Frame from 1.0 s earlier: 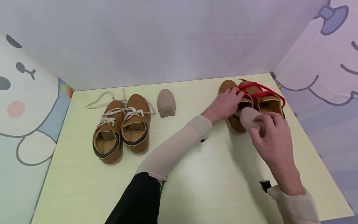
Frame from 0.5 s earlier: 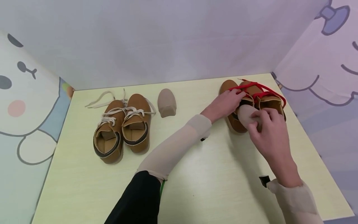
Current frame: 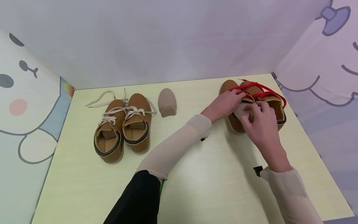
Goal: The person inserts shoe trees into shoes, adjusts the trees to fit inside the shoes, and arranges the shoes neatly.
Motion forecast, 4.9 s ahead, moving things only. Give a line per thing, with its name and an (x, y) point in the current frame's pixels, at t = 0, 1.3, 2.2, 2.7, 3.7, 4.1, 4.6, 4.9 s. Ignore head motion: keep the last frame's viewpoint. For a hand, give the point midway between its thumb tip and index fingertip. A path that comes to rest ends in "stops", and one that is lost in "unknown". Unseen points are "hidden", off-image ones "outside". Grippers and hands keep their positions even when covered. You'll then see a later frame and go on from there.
left hand: (246, 100) (245, 102) (240, 101) (238, 102) (241, 104) (243, 104) (245, 104) (246, 104)
right hand: (249, 113) (249, 103) (250, 106) (248, 105) (247, 109) (251, 110) (252, 110) (252, 106)

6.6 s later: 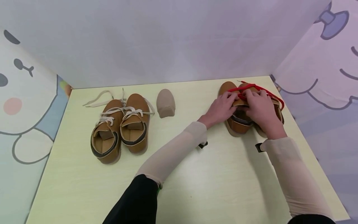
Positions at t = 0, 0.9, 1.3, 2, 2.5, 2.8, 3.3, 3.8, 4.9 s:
beige shoe tree: (166, 103) (166, 103) (166, 103) (166, 103) (166, 103) (166, 103) (165, 101) (165, 101) (185, 101)
left hand: (239, 102) (240, 103) (240, 103) (234, 101) (202, 98) (187, 99) (174, 108) (173, 109) (195, 111)
right hand: (245, 101) (241, 101) (242, 100) (242, 102) (245, 104) (246, 105) (249, 107) (260, 105) (274, 104)

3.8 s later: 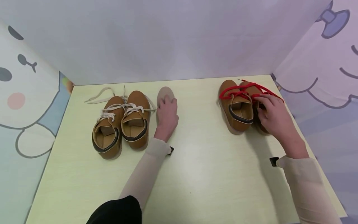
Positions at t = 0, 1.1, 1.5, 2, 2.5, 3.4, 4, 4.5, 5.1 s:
beige shoe tree: (166, 98) (186, 98) (203, 99) (227, 100) (248, 105) (271, 107) (281, 105) (287, 109) (279, 107)
left hand: (173, 107) (195, 109) (214, 111) (240, 116) (264, 122) (289, 124) (299, 113) (293, 106) (281, 102)
right hand: (260, 104) (274, 102) (275, 101) (277, 97) (278, 97) (277, 99) (285, 102) (295, 103) (291, 104)

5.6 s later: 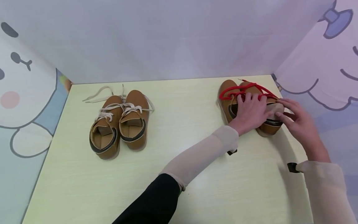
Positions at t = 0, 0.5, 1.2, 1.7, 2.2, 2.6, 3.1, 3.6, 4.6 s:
left hand: (273, 107) (270, 110) (270, 111) (269, 111) (269, 112) (269, 112) (268, 106) (270, 104) (263, 106)
right hand: (281, 107) (280, 109) (280, 112) (273, 106) (267, 103) (267, 103) (269, 103) (265, 102) (268, 105)

